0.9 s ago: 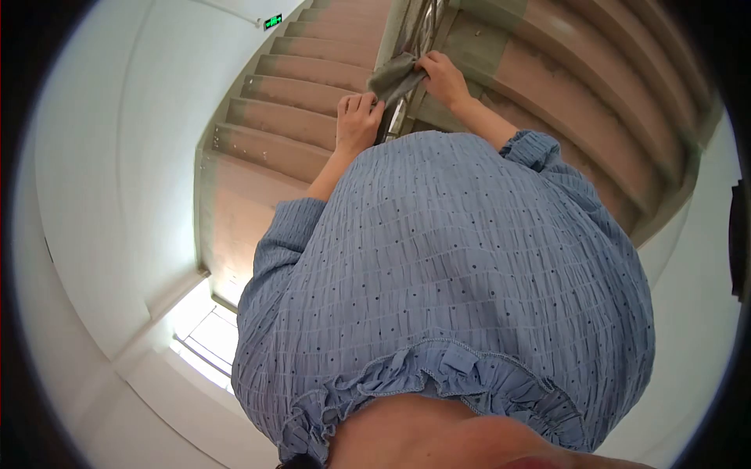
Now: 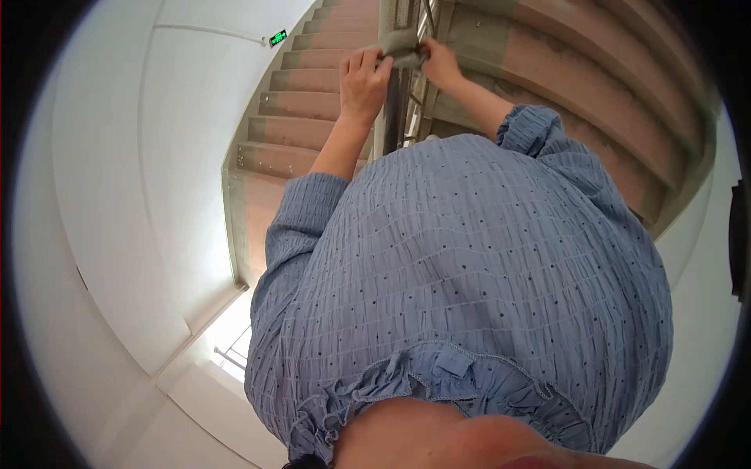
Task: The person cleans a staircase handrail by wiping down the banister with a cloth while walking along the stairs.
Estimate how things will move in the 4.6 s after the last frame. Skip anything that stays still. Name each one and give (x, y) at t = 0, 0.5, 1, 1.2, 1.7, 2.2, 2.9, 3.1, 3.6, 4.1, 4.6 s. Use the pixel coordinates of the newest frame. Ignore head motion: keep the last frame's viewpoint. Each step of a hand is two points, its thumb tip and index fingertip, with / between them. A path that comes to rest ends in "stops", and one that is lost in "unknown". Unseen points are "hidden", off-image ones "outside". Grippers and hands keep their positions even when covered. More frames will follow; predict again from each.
gray-green cleaning cloth: (400, 48) (401, 59) (404, 10) (399, 45) outside (249, 28) (133, 181) (105, 132) (261, 75) (300, 66) (331, 100)
left hand: (384, 71)/(392, 61) (383, 77)/(384, 73) (373, 35)/(375, 19) (375, 69)/(376, 51) (315, 30)/(309, 4) (247, 81)/(235, 64) (182, 220)/(168, 200) (155, 176)/(140, 153) (267, 125)/(264, 106) (286, 87)/(296, 79) (315, 129)/(317, 119)
right hand: (428, 57)/(418, 44) (430, 69)/(423, 58) (435, 26)/(424, 10) (434, 55)/(422, 41) (400, 3)/outside (292, 3)/outside (111, 169)/(108, 165) (83, 120)/(77, 120) (284, 46)/(283, 48) (316, 24)/(320, 24) (362, 85)/(355, 84)

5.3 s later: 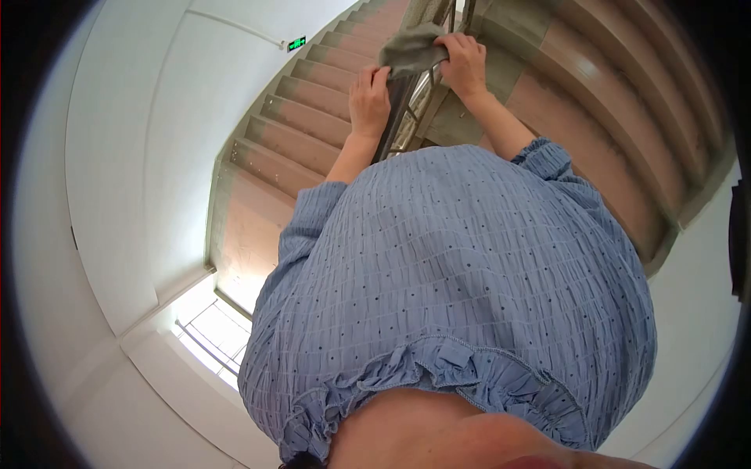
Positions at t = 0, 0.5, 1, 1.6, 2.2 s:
gray-green cleaning cloth: (412, 50) (446, 59) (449, 74) (441, 36) (423, 4)
left hand: (383, 84)/(387, 69) (421, 81)/(431, 69) (445, 82)/(451, 71) (428, 50)/(436, 31) (404, 17)/outside
right hand: (447, 56)/(436, 44) (472, 65)/(466, 50) (450, 84)/(443, 75) (442, 52)/(434, 42) (440, 27)/(427, 11)

